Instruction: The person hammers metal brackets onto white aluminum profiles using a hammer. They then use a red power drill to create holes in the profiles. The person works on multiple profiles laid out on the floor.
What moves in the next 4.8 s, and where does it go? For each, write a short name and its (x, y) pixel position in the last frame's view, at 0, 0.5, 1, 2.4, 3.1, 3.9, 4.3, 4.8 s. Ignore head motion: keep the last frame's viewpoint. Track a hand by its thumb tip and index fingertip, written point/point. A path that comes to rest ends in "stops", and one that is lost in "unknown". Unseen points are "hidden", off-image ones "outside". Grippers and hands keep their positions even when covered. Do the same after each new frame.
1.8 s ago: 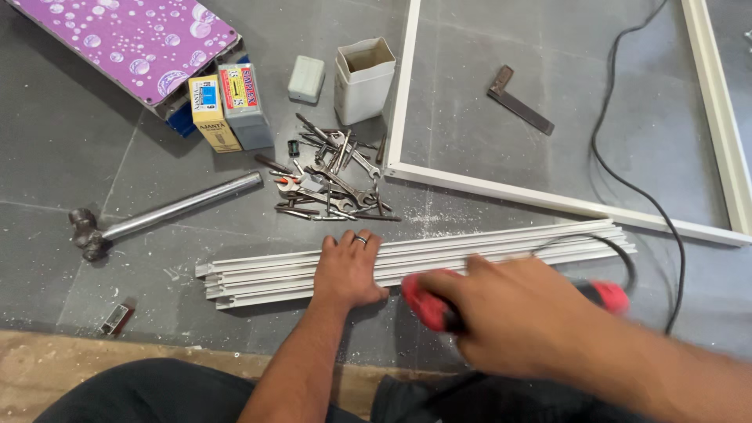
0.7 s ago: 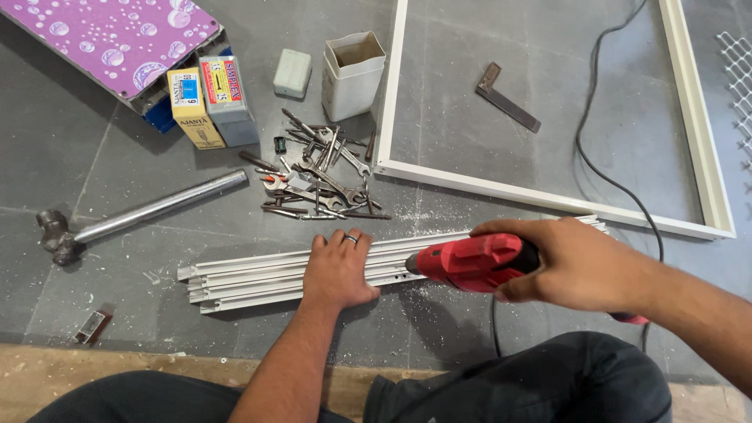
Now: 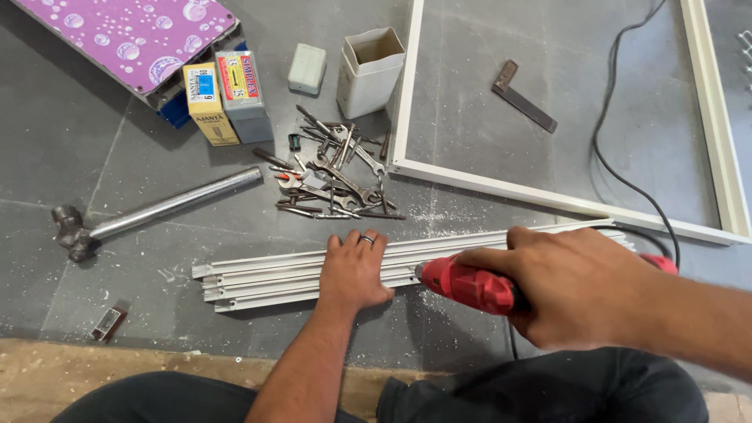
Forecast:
red power drill: (488, 286) (481, 272) (489, 258) (465, 279) (453, 233) (509, 269) (508, 265) (479, 281)
right hand: (527, 313)/(464, 259) (528, 289)/(451, 263) (518, 270)/(441, 255) (465, 310)/(439, 283) (461, 268)/(434, 221) (511, 308)/(491, 241) (511, 302)/(493, 239) (530, 297)/(453, 262)

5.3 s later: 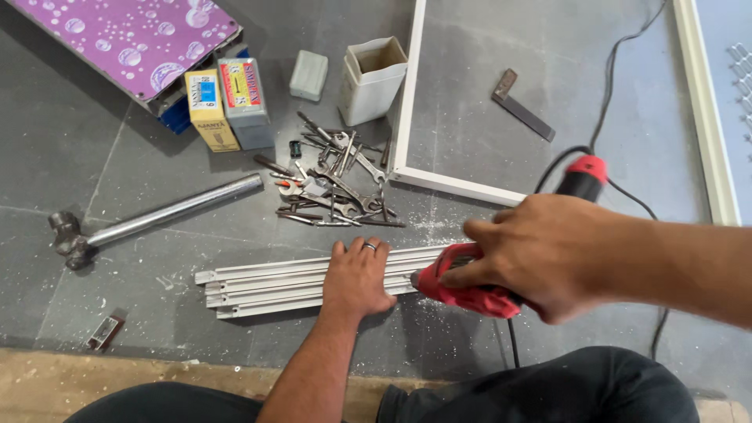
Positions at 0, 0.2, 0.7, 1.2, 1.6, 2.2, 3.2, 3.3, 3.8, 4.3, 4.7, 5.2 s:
red power drill: (488, 276) (475, 272) (507, 284) (481, 243) (460, 283) (468, 292) (545, 265) (537, 267) (522, 270) (517, 261) (515, 257) (495, 269)
right hand: (525, 288)/(440, 277) (511, 291)/(433, 274) (519, 318)/(500, 255) (481, 265)/(460, 229) (467, 313)/(433, 277) (462, 318)/(439, 288) (549, 297)/(538, 241) (554, 301)/(534, 241) (531, 309)/(516, 243) (524, 297)/(497, 232) (517, 289)/(495, 228) (527, 305)/(473, 242)

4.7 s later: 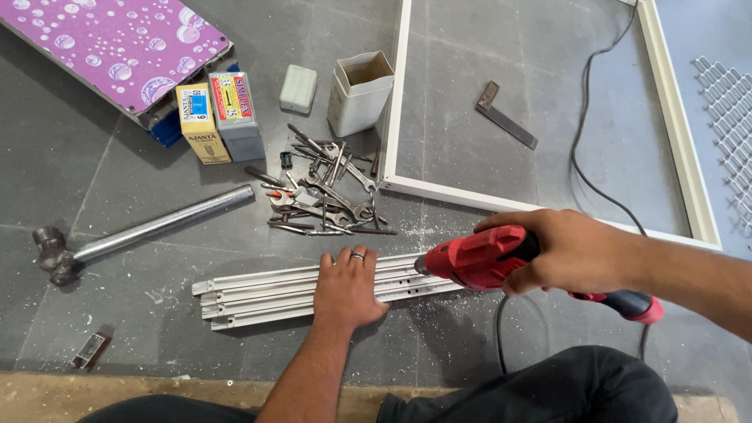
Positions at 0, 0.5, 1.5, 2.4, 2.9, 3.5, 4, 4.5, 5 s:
red power drill: (499, 261) (481, 273) (485, 259) (475, 295) (514, 277) (505, 249) (499, 275) (499, 276) (500, 263)
right hand: (502, 292)/(480, 233) (513, 307)/(460, 248) (521, 269)/(441, 261) (500, 330)/(446, 277) (536, 305)/(509, 256) (509, 254)/(495, 245) (516, 313)/(499, 249) (506, 314)/(491, 251) (511, 303)/(483, 237)

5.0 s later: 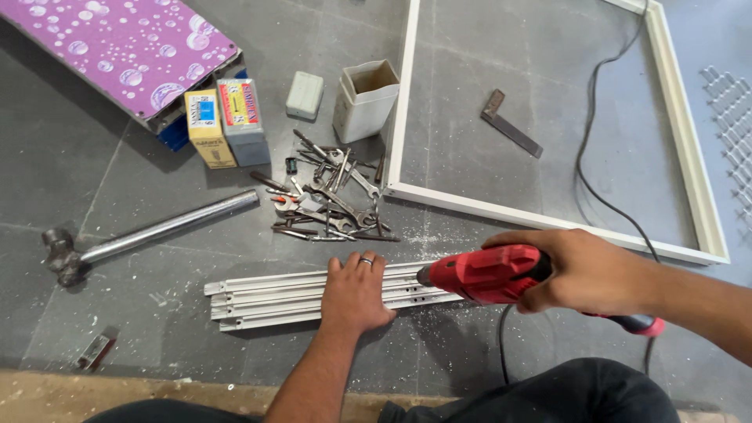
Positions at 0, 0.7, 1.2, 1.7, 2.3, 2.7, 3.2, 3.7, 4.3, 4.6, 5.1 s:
red power drill: (505, 275) (482, 278) (470, 270) (488, 307) (498, 293) (458, 237) (532, 285) (521, 276) (521, 260) (513, 253) (491, 287)
right hand: (515, 316)/(488, 248) (529, 284)/(450, 271) (505, 291)/(433, 270) (513, 349)/(472, 279) (512, 326)/(487, 265) (475, 260)/(452, 228) (553, 331)/(523, 259) (534, 313)/(508, 249) (533, 288)/(504, 239) (530, 282)/(493, 234) (535, 304)/(469, 264)

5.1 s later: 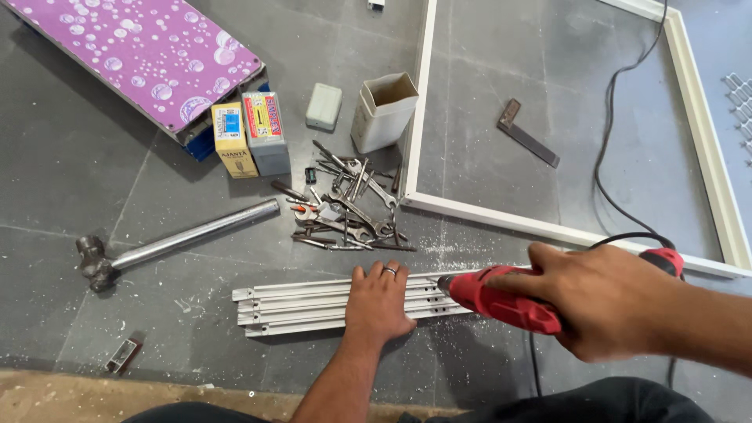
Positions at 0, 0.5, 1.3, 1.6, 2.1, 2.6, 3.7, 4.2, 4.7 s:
red power drill: (517, 301) (510, 261) (507, 298) (464, 249) (486, 273) (520, 305) (520, 303) (509, 259) (504, 267)
right hand: (563, 319)/(493, 277) (545, 283)/(469, 260) (517, 340)/(482, 269) (482, 265)/(447, 237) (479, 293)/(457, 276) (542, 349)/(513, 279) (561, 335)/(500, 277) (552, 268)/(464, 269) (536, 298)/(473, 253)

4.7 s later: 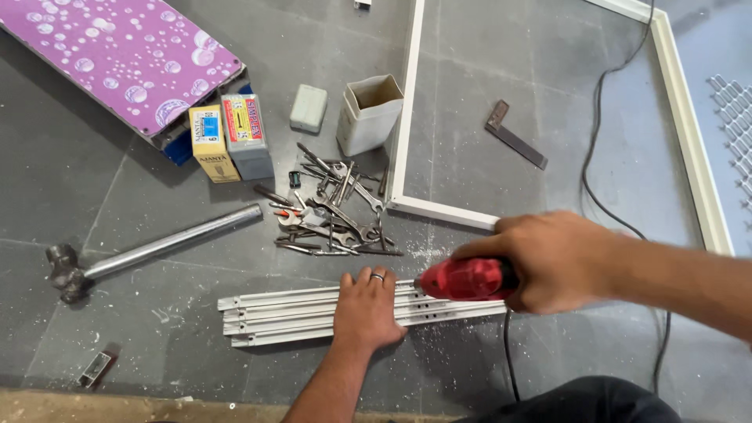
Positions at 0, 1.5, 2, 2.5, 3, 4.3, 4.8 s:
red power drill: (479, 278) (587, 333) outside outside outside outside outside
bundle of white aluminum profiles: (428, 301) (436, 295) (437, 291) (447, 286) (435, 285) (405, 291) (427, 300)
left hand: (401, 327)/(389, 281) (406, 322)/(394, 270) (410, 323)/(395, 263) (416, 320)/(397, 265) (407, 310)/(384, 280) (367, 316)/(379, 263) (383, 329)/(365, 269)
right hand: (517, 308)/(455, 262) (603, 364)/(575, 295) (602, 381)/(597, 346) (581, 364)/(569, 341) (411, 364)/(444, 310) (514, 379)/(530, 317) (661, 417)/(677, 369)

